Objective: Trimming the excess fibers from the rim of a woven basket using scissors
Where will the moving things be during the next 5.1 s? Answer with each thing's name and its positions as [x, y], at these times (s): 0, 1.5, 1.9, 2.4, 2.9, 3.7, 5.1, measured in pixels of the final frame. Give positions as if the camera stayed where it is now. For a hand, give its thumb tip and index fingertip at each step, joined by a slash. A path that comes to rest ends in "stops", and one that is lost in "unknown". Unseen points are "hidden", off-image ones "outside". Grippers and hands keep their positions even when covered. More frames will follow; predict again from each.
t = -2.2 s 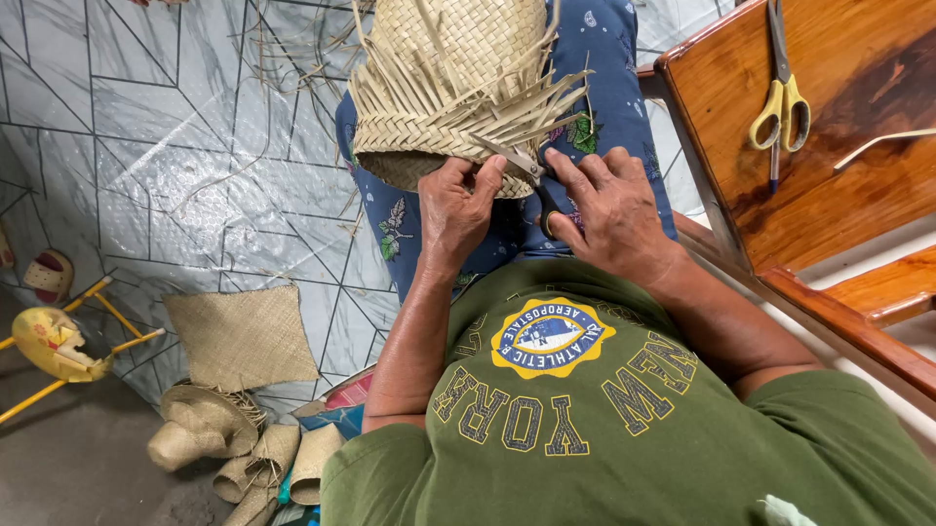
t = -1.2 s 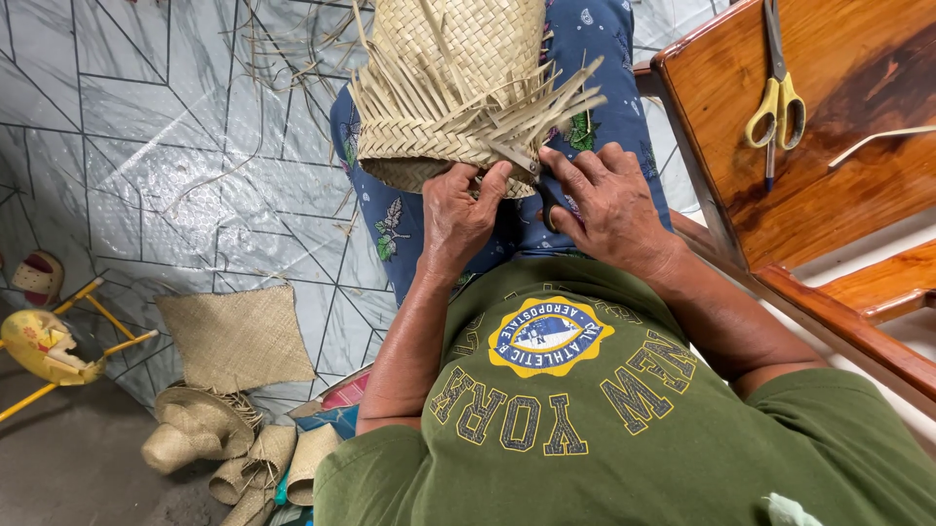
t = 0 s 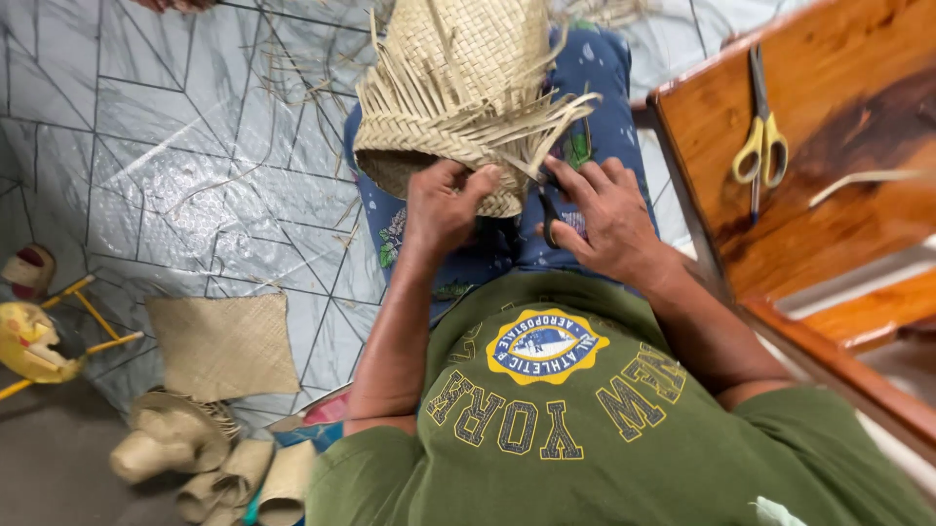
woven straw basket: [456, 105] [418, 183] [435, 204] [438, 208] [436, 199] [439, 243] [534, 123]
black-handled scissors: [541, 193] [582, 236] [589, 247] [558, 249] [565, 238] [623, 195] [703, 205]
left hand: [499, 167]/[488, 178] [322, 174]/[343, 101] [345, 202]/[352, 147] [398, 197]/[391, 198] [367, 244]/[368, 240] [513, 309]/[484, 268] [551, 2]/[508, 12]
right hand: [546, 222]/[548, 157] [584, 266]/[568, 232] [585, 273]/[574, 243] [559, 279]/[546, 254] [567, 276]/[550, 245] [627, 224]/[596, 195] [632, 269]/[661, 199]

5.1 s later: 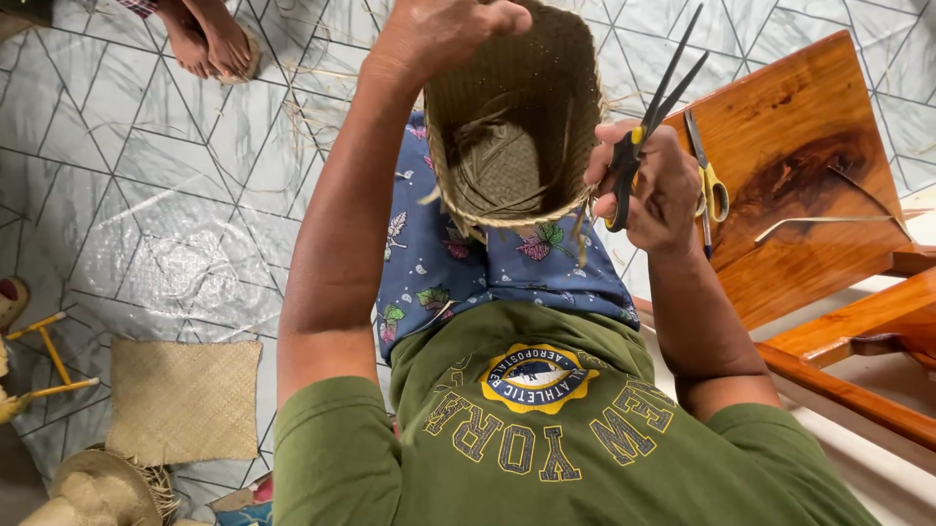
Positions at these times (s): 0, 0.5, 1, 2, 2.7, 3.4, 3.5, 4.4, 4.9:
woven straw basket: [512, 120] [521, 118] [534, 114] [437, 136] [388, 141] [431, 145] [440, 165] [449, 163] [465, 158]
black-handled scissors: [641, 131] [633, 136] [674, 99] [712, 138] [603, 210] [527, 251] [502, 257] [517, 260] [522, 249]
right hand: [591, 197]/[609, 134] [586, 203]/[606, 140] [627, 168]/[638, 109] [664, 202]/[663, 138] [601, 250]/[588, 217] [519, 286]/[514, 242] [502, 291]/[496, 251] [537, 282]/[529, 247] [537, 270]/[530, 231]

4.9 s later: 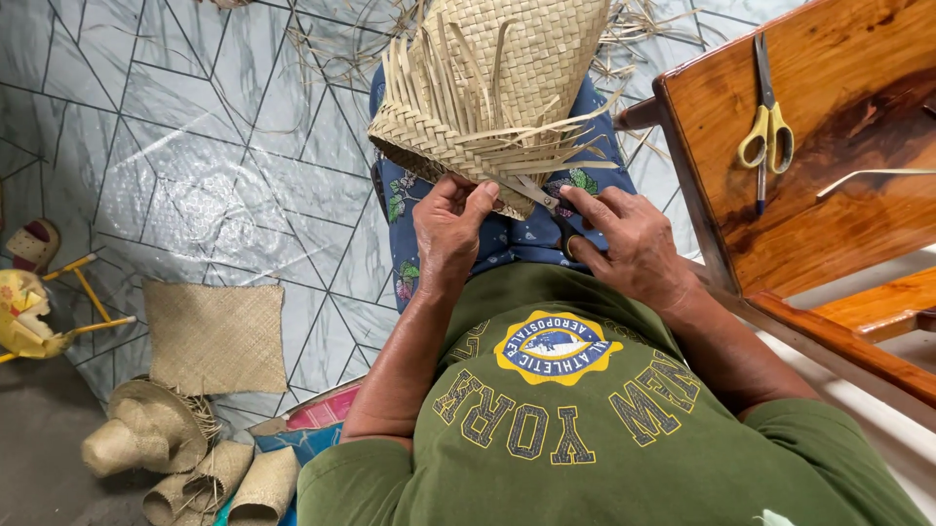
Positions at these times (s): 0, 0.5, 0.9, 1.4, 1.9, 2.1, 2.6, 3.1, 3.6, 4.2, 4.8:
black-handled scissors: [553, 207] [547, 203] [549, 198] [547, 193] [550, 192] [550, 192] [551, 192] [550, 187] [546, 191] [548, 185] [544, 193]
left hand: [492, 183]/[490, 185] [513, 186]/[509, 178] [517, 184]/[513, 183] [519, 190]/[510, 196] [524, 184]/[516, 195] [522, 188]/[513, 199] [516, 190]/[512, 186] [539, 187]/[521, 188] [516, 183]/[516, 193] [537, 167]/[512, 206] [506, 192]/[504, 213]
right hand: [568, 231]/[563, 187] [555, 235]/[560, 182] [552, 225]/[553, 179] [556, 223]/[561, 170] [559, 221]/[564, 167] [562, 219]/[562, 169] [557, 223]/[561, 167] [556, 216]/[561, 163] [550, 221]/[555, 163] [555, 210]/[559, 160] [550, 220]/[553, 163]

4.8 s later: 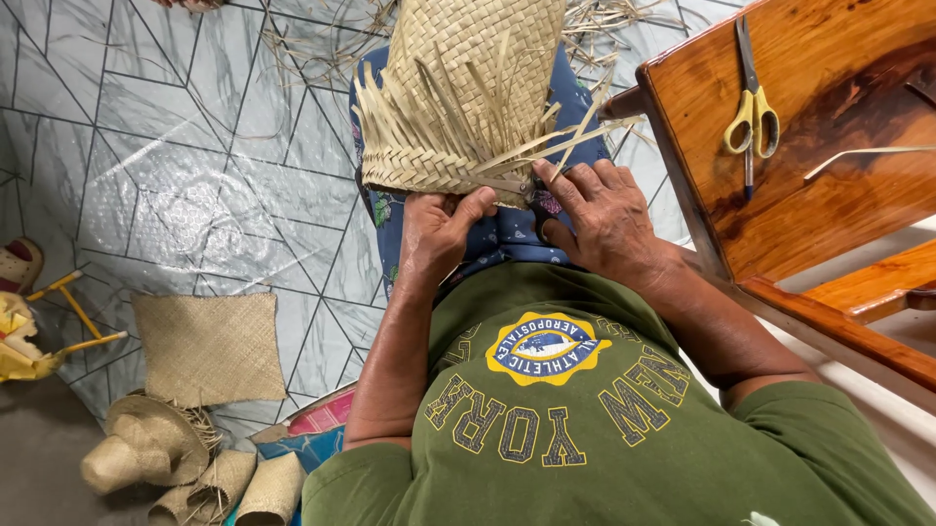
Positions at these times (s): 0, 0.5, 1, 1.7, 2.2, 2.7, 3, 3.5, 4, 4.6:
woven straw basket: [464, 98] [469, 98] [471, 100] [470, 90] [460, 90] [447, 98] [446, 105] [407, 151] [398, 110] [411, 102]
black-handled scissors: [529, 190] [534, 185] [534, 189] [535, 181] [529, 186] [529, 184] [526, 185] [546, 205] [513, 241] [480, 236]
left hand: [491, 192]/[490, 212] [498, 180]/[500, 188] [502, 183]/[483, 204] [518, 171]/[496, 196] [490, 170]/[498, 174] [498, 175]/[498, 164] [494, 187]/[495, 169] [385, 219]/[385, 201] [311, 151]/[286, 95] [339, 141]/[316, 123]
right hand: [537, 217]/[537, 159] [541, 209]/[542, 156] [543, 215]/[540, 155] [541, 213]/[543, 151] [538, 209]/[533, 148] [539, 203]/[533, 150] [541, 202]/[529, 155] [549, 246]/[547, 184] [536, 273]/[523, 234] [501, 284]/[481, 237]

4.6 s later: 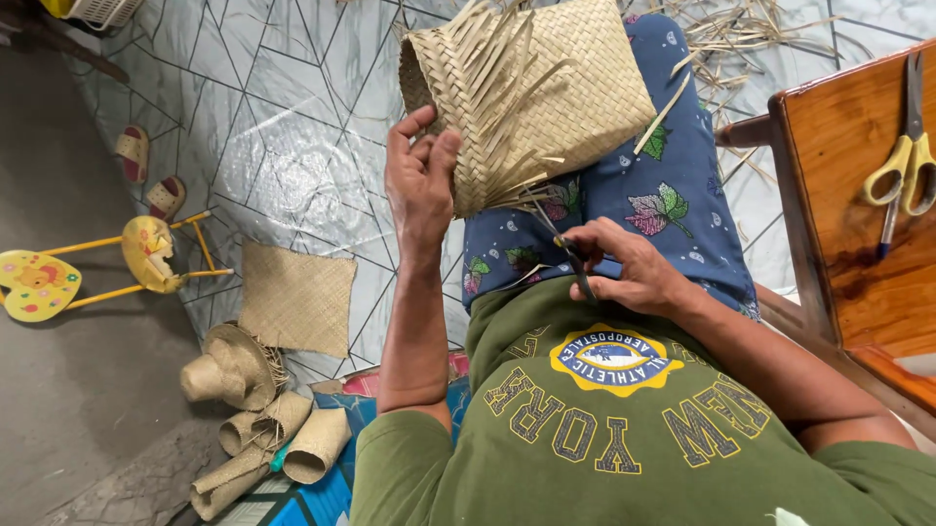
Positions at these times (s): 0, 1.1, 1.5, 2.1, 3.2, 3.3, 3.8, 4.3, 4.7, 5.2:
woven straw basket: [524, 105] [559, 171] [560, 166] [567, 163] [616, 78] [613, 78] [619, 72] [619, 75] [633, 73] [631, 73]
black-handled scissors: [562, 243] [825, 182] [728, 156] [726, 199] [741, 133] [750, 122] [677, 203] [675, 192] [676, 180] [669, 178]
left hand: [452, 133]/[434, 114] [590, 143]/[601, 154] [631, 181]/[614, 158] [573, 308]/[519, 238] [669, 147]/[659, 161] [668, 158]/[655, 159] [638, 132]/[626, 132] [636, 143]/[631, 143] [659, 151]/[648, 160] [657, 151]/[645, 161]
right hand: [573, 293]/[562, 243] [705, 239]/[754, 140] [661, 216]/[685, 169] [648, 237]/[687, 188] [686, 174]/[716, 134] [696, 171]/[728, 126] [684, 258]/[672, 222] [689, 239]/[677, 214] [697, 230]/[676, 198] [679, 225]/[667, 196]

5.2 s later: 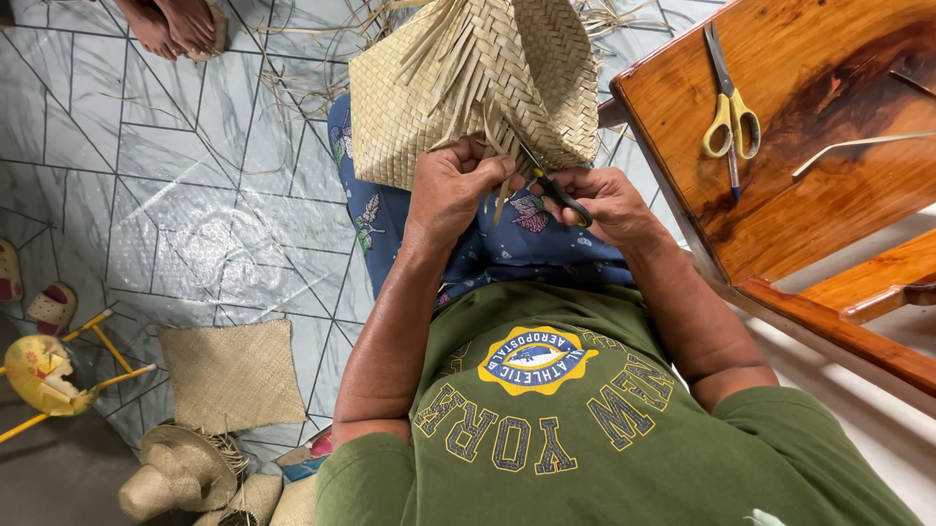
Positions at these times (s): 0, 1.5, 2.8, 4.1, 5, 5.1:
woven straw basket: [475, 91] [475, 93] [426, 75] [443, 83] [447, 90] [448, 92]
black-handled scissors: [543, 175] [546, 163] outside [563, 75] [513, 179] [515, 174]
left hand: [514, 159]/[508, 170] [532, 181]/[525, 184] outside [492, 147]/[491, 158] [463, 152]/[461, 164] [467, 154]/[463, 170]
right hand: [562, 216]/[546, 192] [561, 208]/[544, 191] outside [545, 97]/[559, 49] [543, 221]/[518, 196] [545, 216]/[519, 191]

